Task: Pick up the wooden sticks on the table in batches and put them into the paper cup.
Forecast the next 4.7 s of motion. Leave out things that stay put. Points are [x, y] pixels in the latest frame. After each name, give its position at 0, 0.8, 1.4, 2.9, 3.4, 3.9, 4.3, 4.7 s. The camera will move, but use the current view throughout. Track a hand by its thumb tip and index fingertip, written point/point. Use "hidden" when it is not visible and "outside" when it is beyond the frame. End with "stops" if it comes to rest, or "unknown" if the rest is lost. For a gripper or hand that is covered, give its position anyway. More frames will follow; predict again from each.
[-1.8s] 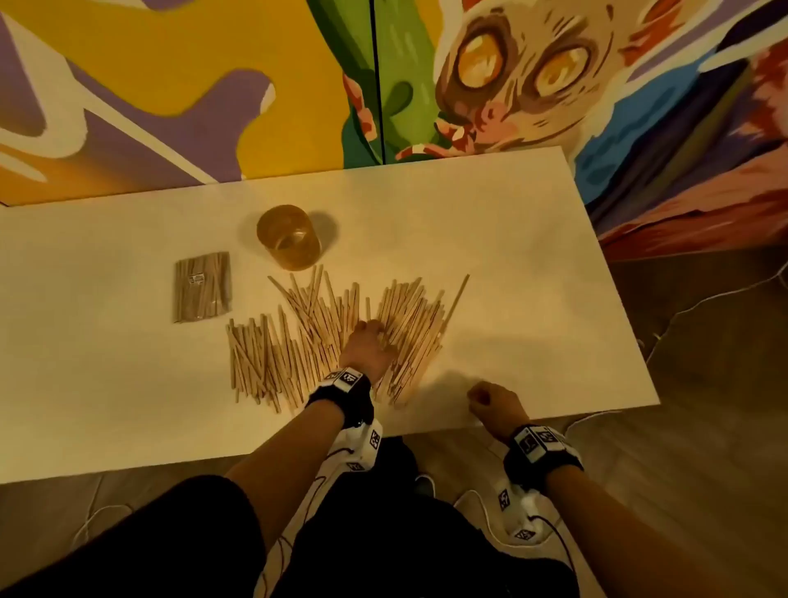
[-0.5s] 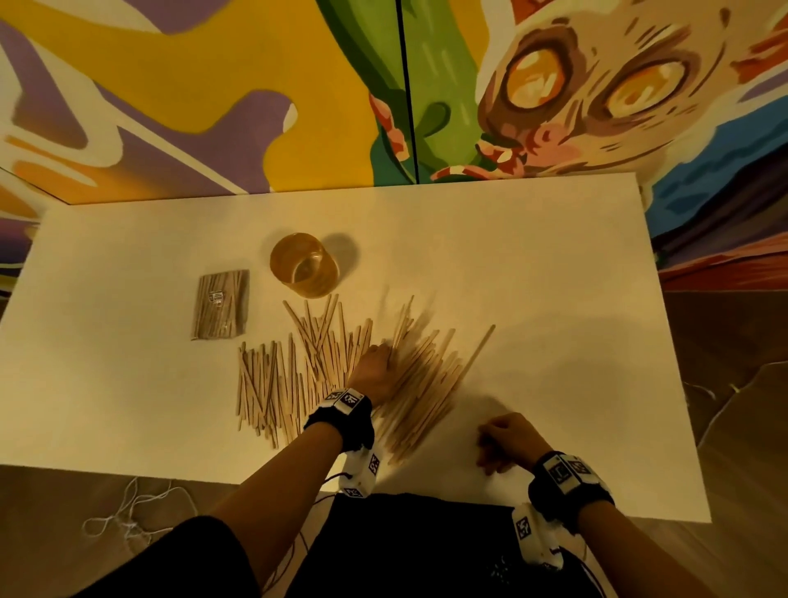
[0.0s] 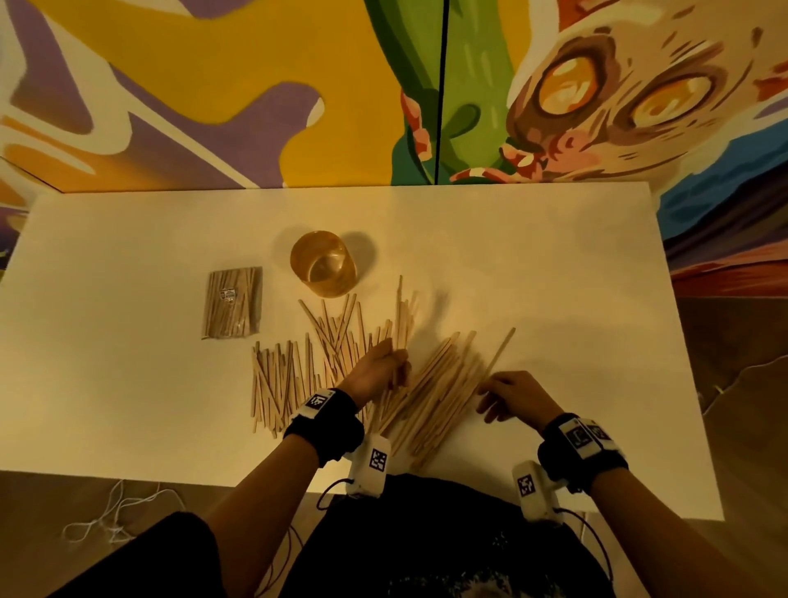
bunch of wooden sticks: [398, 345] [401, 377] [403, 380] [397, 366] [403, 391] [386, 393] [395, 408] [392, 396]
left hand: [403, 353]/[406, 360] [408, 390]/[410, 398] [411, 391]/[419, 391] [408, 369]/[411, 379] [416, 413]/[414, 385] [362, 360]/[387, 387] [398, 384]/[416, 402] [411, 397]/[406, 413]
right hand: [485, 382]/[479, 397] [406, 345]/[425, 362] [415, 358]/[425, 359] [445, 309]/[426, 323] [388, 384]/[398, 382] [403, 363]/[407, 366] [386, 369]/[404, 372] [387, 349]/[395, 352]

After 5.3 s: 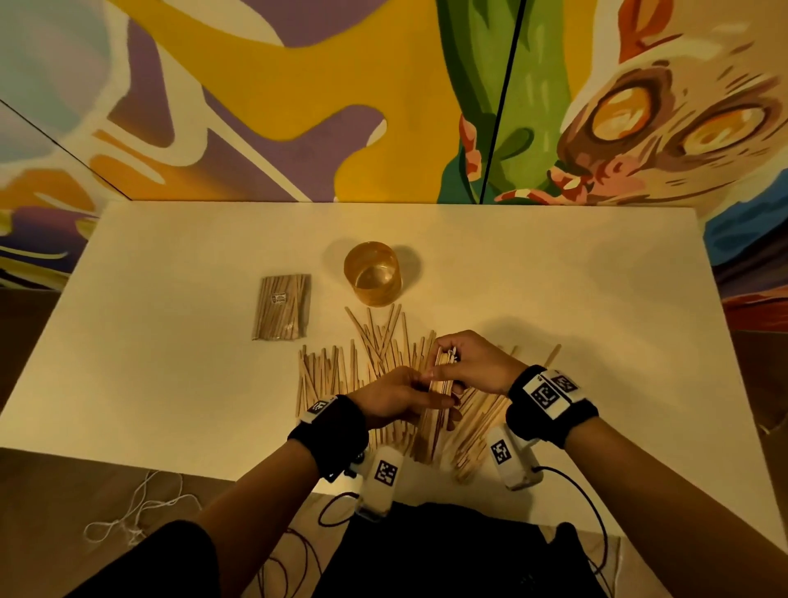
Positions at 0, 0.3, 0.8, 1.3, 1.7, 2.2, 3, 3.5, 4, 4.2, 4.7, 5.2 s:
bunch of wooden sticks: [435, 397] [420, 377] [352, 240] [371, 257] stops
bunch of wooden sticks: hidden hidden hidden hidden hidden hidden [485, 395] [456, 372] [434, 368] [452, 387] [435, 360] [450, 361]
left hand: [451, 401]/[456, 405] [435, 370]/[439, 383] [359, 232]/[361, 236] [382, 254]/[376, 255] [369, 242]/[363, 233] [462, 403]/[457, 385] [495, 409]/[482, 382] [465, 372]/[459, 368] [446, 365]/[449, 374] [461, 380]/[468, 392] [438, 345]/[439, 344] [460, 354]/[466, 362]
right hand: [422, 373]/[428, 371] [425, 325]/[423, 321] [530, 387]/[520, 409] [543, 416]/[535, 437] [539, 431]/[536, 449] [526, 434]/[515, 433] [529, 437]/[523, 446] [531, 429]/[526, 438] [507, 380]/[499, 389] [500, 347]/[491, 358] [451, 418]/[450, 433] [467, 412]/[456, 410]

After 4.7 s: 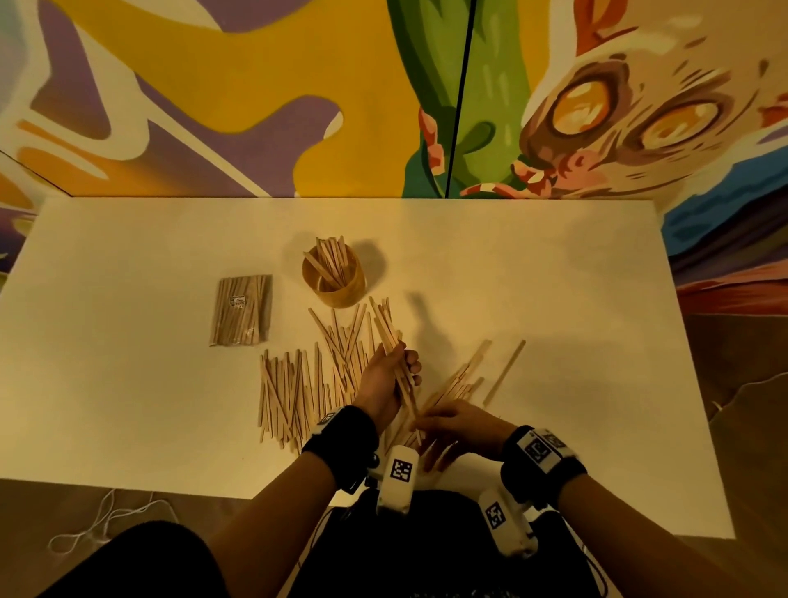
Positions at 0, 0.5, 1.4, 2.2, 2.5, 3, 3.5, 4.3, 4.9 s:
brown paper cup: [335, 276] [335, 276] [335, 276] [335, 276] [335, 276] [335, 276] [335, 276] [365, 358] [496, 358]
bunch of wooden sticks: [396, 364] [412, 365] [425, 396] [382, 420] [381, 436] [337, 443] [265, 374] [350, 309] [493, 340]
left hand: [400, 348]/[401, 346] [421, 358]/[427, 365] [437, 411]/[428, 403] [348, 404]/[373, 420] [365, 424]/[377, 434] [355, 443]/[362, 456] [275, 358]/[274, 372] [356, 294]/[361, 308] [496, 290]/[514, 296]
right hand: [412, 423]/[412, 438] [429, 416]/[419, 414] [422, 390]/[423, 390] [406, 411]/[405, 406] [391, 426]/[390, 421] [343, 424]/[342, 416] [325, 314]/[331, 292] [365, 381]/[372, 386] [501, 388]/[503, 391]

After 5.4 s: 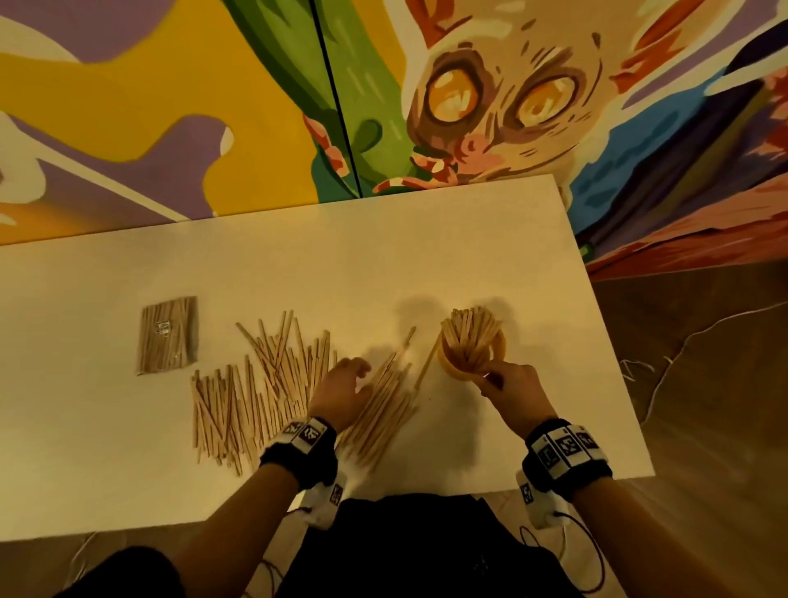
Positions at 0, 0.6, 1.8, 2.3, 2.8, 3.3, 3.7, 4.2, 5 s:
bunch of wooden sticks: hidden [378, 398] [335, 383] [348, 416] [348, 413] [333, 399] [347, 393] [359, 386] [367, 390]
left hand: [373, 383]/[370, 371] [385, 411]/[364, 383] [340, 380]/[342, 393] [351, 432]/[351, 401] [359, 418]/[358, 353] [309, 372]/[323, 391] [342, 398]/[348, 382] [352, 394]/[358, 380] [347, 377]/[364, 382]
right hand: [473, 378]/[474, 379] [463, 427]/[466, 438] [379, 359]/[379, 363] [337, 399]/[343, 407] [341, 413]/[336, 406] [358, 395]/[358, 391] [354, 392]/[355, 391] [371, 380]/[370, 374] [380, 366]/[392, 379]

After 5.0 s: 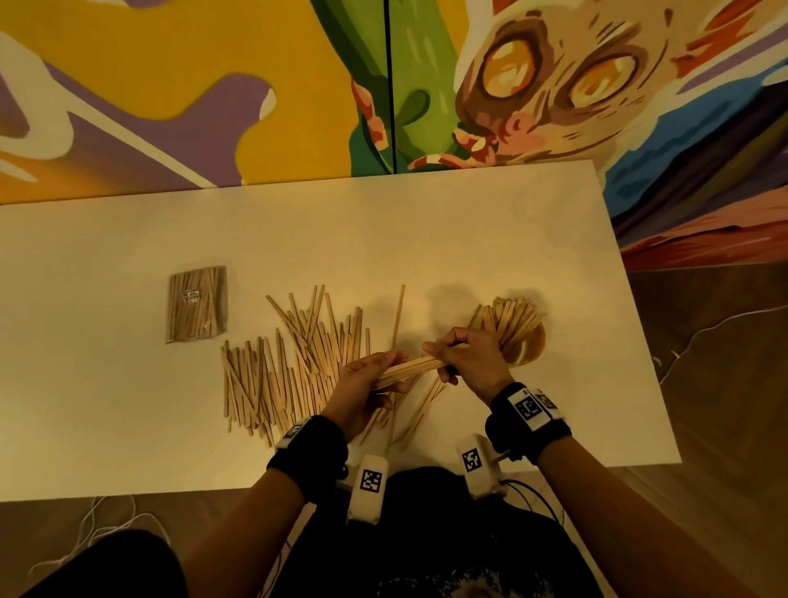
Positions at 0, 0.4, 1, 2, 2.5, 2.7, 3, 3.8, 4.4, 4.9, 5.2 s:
bunch of wooden sticks: [410, 367] [422, 360] [521, 329] [515, 325] hidden hidden hidden hidden hidden hidden hidden
bunch of wooden sticks: hidden hidden hidden [430, 384] [422, 379] [413, 383] [410, 400] [392, 389] [392, 396] [394, 394] [388, 383]
left hand: [392, 353]/[408, 359] [408, 345]/[411, 362] [405, 359]/[414, 371] [433, 417]/[417, 367] [411, 393]/[412, 380] [406, 391]/[406, 382] [401, 398]/[406, 390] [393, 395]/[394, 406] [407, 402]/[400, 359] [385, 391]/[385, 394] [365, 361]/[378, 382]
right hand: [425, 344]/[436, 357] [428, 345]/[435, 340] [527, 321]/[529, 320] [534, 362]/[532, 367] [490, 420]/[490, 428] [480, 422]/[480, 431] [475, 421]/[475, 431] [448, 351]/[436, 353] [388, 398]/[386, 390] [416, 387]/[414, 383] [404, 377]/[399, 375]

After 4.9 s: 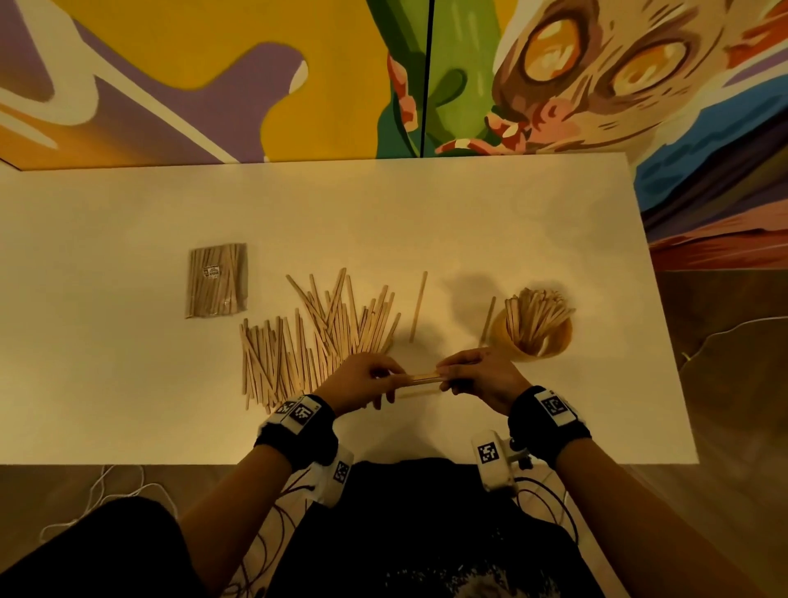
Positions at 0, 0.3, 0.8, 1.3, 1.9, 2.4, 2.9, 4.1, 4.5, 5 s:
bunch of wooden sticks: [416, 380] [412, 369] [416, 365] [421, 355] [563, 318] [524, 317] hidden hidden hidden hidden
bunch of wooden sticks: hidden hidden hidden hidden hidden hidden hidden [364, 331] [365, 327] [369, 305]
left hand: [408, 376]/[406, 380] [390, 345]/[401, 367] [407, 360]/[412, 360] [414, 348]/[418, 347] [406, 349]/[413, 356] [405, 371]/[410, 375] [362, 365]/[353, 355] [376, 347]/[361, 323] [371, 333]/[364, 325] [374, 313]/[369, 328]
right hand: [439, 374]/[437, 370] [428, 363]/[423, 361] [424, 365]/[423, 361] [431, 351]/[429, 347] [577, 314]/[577, 313] [531, 334]/[527, 338] [546, 305]/[540, 300] [481, 415]/[480, 422] [469, 401]/[469, 407] [435, 346]/[430, 350]

